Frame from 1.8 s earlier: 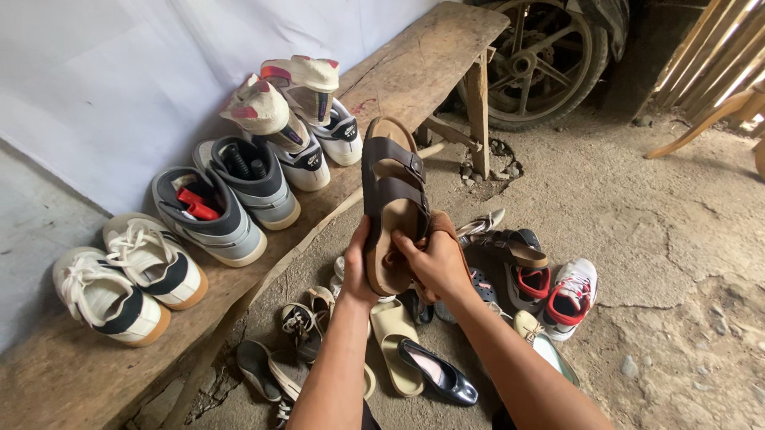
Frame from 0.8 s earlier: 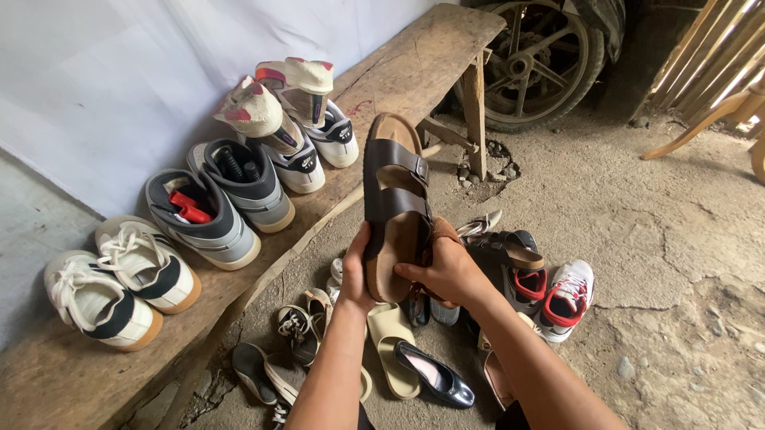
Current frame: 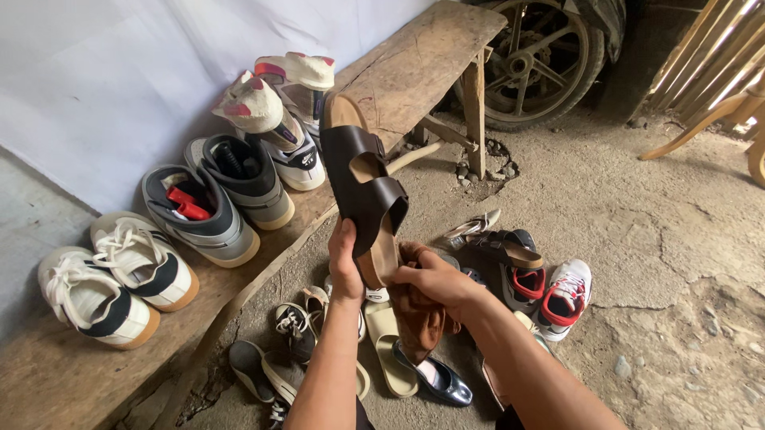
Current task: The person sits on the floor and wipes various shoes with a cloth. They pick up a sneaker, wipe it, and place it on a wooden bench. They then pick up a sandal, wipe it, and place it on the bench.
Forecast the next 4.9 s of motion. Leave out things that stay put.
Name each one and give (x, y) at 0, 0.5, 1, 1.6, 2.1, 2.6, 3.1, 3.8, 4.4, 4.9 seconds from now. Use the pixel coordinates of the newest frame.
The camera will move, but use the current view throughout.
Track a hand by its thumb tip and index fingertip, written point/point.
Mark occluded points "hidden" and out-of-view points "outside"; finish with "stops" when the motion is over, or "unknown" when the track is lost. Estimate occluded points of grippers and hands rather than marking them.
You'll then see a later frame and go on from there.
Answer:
brown two-strap sandal: (362, 191) (366, 198) (367, 208) (365, 217) (409, 244) (418, 247) (409, 234) (404, 211) (432, 210) (311, 206)
brown cleaning cloth: (421, 311) (418, 241) (422, 305) (440, 307) (451, 260) (449, 272) (458, 250) (443, 277) (443, 264) (432, 243)
left hand: (344, 222)/(363, 207) (350, 217)/(356, 193) (355, 216)/(352, 199) (355, 213)/(353, 208) (392, 226)/(415, 242) (396, 225)/(431, 250) (393, 226)/(401, 234) (402, 234)/(393, 213) (411, 268)/(415, 233) (295, 249)/(325, 213)
right hand: (394, 274)/(393, 253) (400, 286)/(401, 276) (408, 286)/(398, 269) (423, 269)/(423, 260) (434, 224)/(428, 228) (447, 220)/(439, 227) (466, 205)/(459, 215) (438, 262)/(427, 252) (470, 212)/(466, 188) (421, 243)/(415, 214)

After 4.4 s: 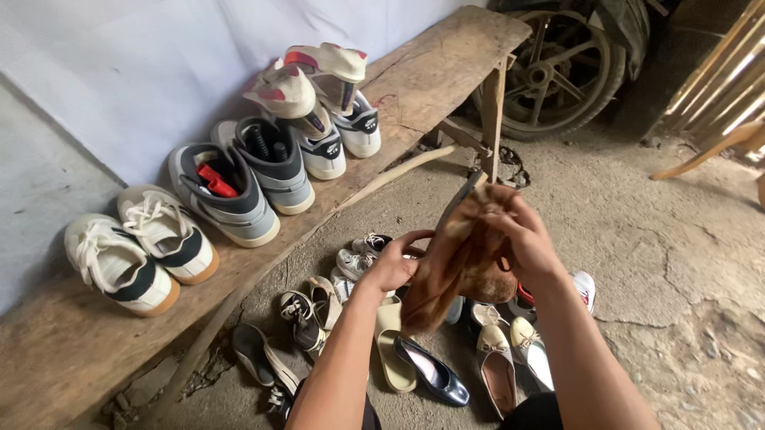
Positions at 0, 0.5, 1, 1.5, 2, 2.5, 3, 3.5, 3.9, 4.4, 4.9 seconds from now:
brown two-strap sandal: (452, 210) (343, 191) (279, 169) (169, 111) (170, 116) (176, 88) (162, 120) (193, 151) (192, 150) (190, 157) (187, 167)
brown cleaning cloth: (460, 263) (454, 239) (303, 335) (244, 201) (242, 200) (249, 193) (243, 202) (253, 237) (251, 241) (260, 236) (299, 249)
left hand: (427, 265)/(433, 231) (323, 232)/(351, 201) (234, 255)/(226, 213) (202, 238)/(212, 225) (199, 217)/(194, 204) (216, 181)/(169, 154) (211, 186)/(183, 157) (207, 194)/(198, 174) (208, 195)/(167, 165) (224, 191)/(149, 166) (223, 181)/(133, 180)
right hand: (493, 214)/(490, 190) (444, 238)/(439, 210) (305, 288)/(322, 250) (198, 94)/(213, 116) (191, 90)/(208, 108) (211, 69)/(218, 79) (198, 103)/(206, 125) (203, 133)/(215, 164) (215, 139)/(225, 160) (217, 147)/(223, 158) (293, 171)/(290, 166)

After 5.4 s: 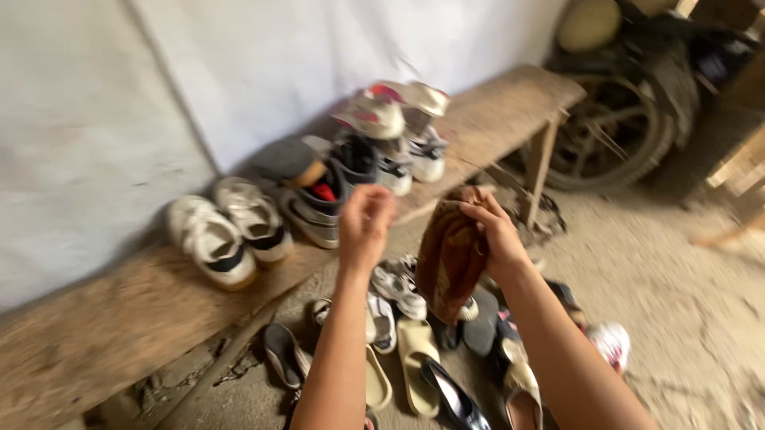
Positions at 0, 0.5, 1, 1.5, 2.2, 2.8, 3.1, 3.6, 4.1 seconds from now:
brown cleaning cloth: (453, 254) (553, 262) (585, 343) (570, 355) (558, 346) (557, 333) (565, 344) (556, 281) (490, 295)
brown two-strap sandal: (564, 301) (564, 301) (564, 301) (564, 301) (551, 279) (535, 307) (538, 311) (484, 315) (480, 333)
left hand: (395, 197)/(393, 196) (528, 293)/(519, 254) (555, 345)/(536, 314) (553, 352)/(555, 342) (527, 321)/(526, 320) (524, 331)/(536, 311) (518, 348)/(520, 322) (484, 310)/(469, 278) (473, 303)/(464, 287)
right hand: (468, 207)/(465, 196) (571, 268)/(576, 237) (602, 311)/(599, 317) (564, 321)/(589, 307) (574, 304)/(576, 304) (561, 303)/(563, 300) (568, 294)/(569, 298) (585, 259)/(574, 252) (486, 267)/(474, 267)

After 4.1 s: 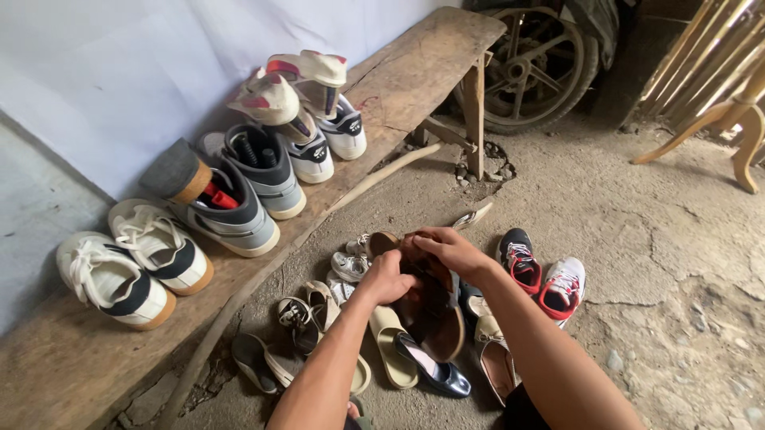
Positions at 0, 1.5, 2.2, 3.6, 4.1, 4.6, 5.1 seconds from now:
brown cleaning cloth: (427, 265) (502, 157) (513, 163) (444, 218) (441, 256) (449, 189) (443, 210)
brown two-strap sandal: (424, 305) (427, 217) (402, 217) (374, 247) (383, 225) (367, 220) (381, 223)
left hand: (414, 277)/(404, 262) (395, 225)/(419, 215) (404, 233)/(414, 198) (419, 274)/(415, 264) (407, 250)/(410, 209) (402, 234)/(408, 200) (402, 222)/(406, 199)
right hand: (417, 238)/(407, 241) (564, 166)/(522, 148) (546, 152)/(528, 138) (394, 241)/(394, 236) (461, 200)/(463, 200) (434, 211)/(429, 201) (452, 199)/(446, 187)

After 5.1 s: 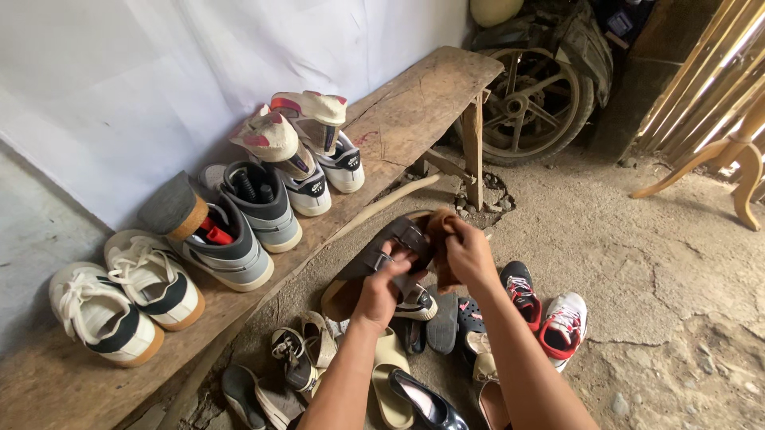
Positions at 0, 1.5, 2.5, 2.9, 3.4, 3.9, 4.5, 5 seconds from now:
brown cleaning cloth: (442, 245) (455, 217) (439, 227) (418, 245) (432, 246) (415, 266) (439, 245) (438, 279)
brown two-strap sandal: (380, 260) (392, 246) (401, 247) (360, 227) (375, 231) (375, 222) (415, 222) (401, 223)
left hand: (401, 261)/(406, 236) (361, 243)/(388, 226) (376, 245)/(405, 229) (330, 238)/(363, 222) (341, 238)/(375, 223) (327, 238)/(375, 213) (350, 243)/(401, 215) (357, 237)/(382, 210)
right hand: (452, 234)/(445, 222) (442, 246)/(434, 236) (423, 259)/(431, 220) (368, 290)/(383, 256) (389, 278)/(400, 261) (384, 299)/(394, 286) (404, 282)/(423, 250) (416, 297)/(423, 268)

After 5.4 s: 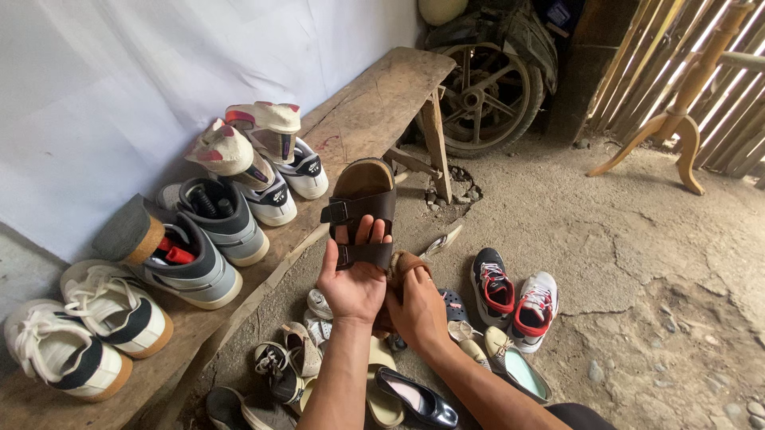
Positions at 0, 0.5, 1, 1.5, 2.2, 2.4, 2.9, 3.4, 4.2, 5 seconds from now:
brown cleaning cloth: (404, 272) (446, 230) (395, 269) (388, 252) (434, 211) (408, 232) (415, 227) (399, 230) (409, 245) (417, 297)
brown two-strap sandal: (362, 221) (397, 213) (365, 273) (328, 267) (347, 256) (351, 258) (345, 252) (346, 242) (353, 245) (362, 272)
left hand: (325, 242)/(343, 216) (386, 254)/(409, 239) (368, 262)/(374, 278) (355, 255)/(372, 264) (369, 249)/(385, 265) (368, 247)/(393, 252) (350, 243)/(370, 232) (325, 243)/(345, 253) (325, 246)/(340, 265) (362, 253)/(377, 282)
right hand: (389, 291)/(402, 271) (436, 239)/(441, 232) (403, 273)/(395, 264) (404, 266)/(405, 266) (414, 256)/(399, 219) (416, 245)/(404, 211) (419, 234)/(415, 214) (399, 252)/(397, 250) (403, 251)/(411, 249) (404, 261)/(405, 256)

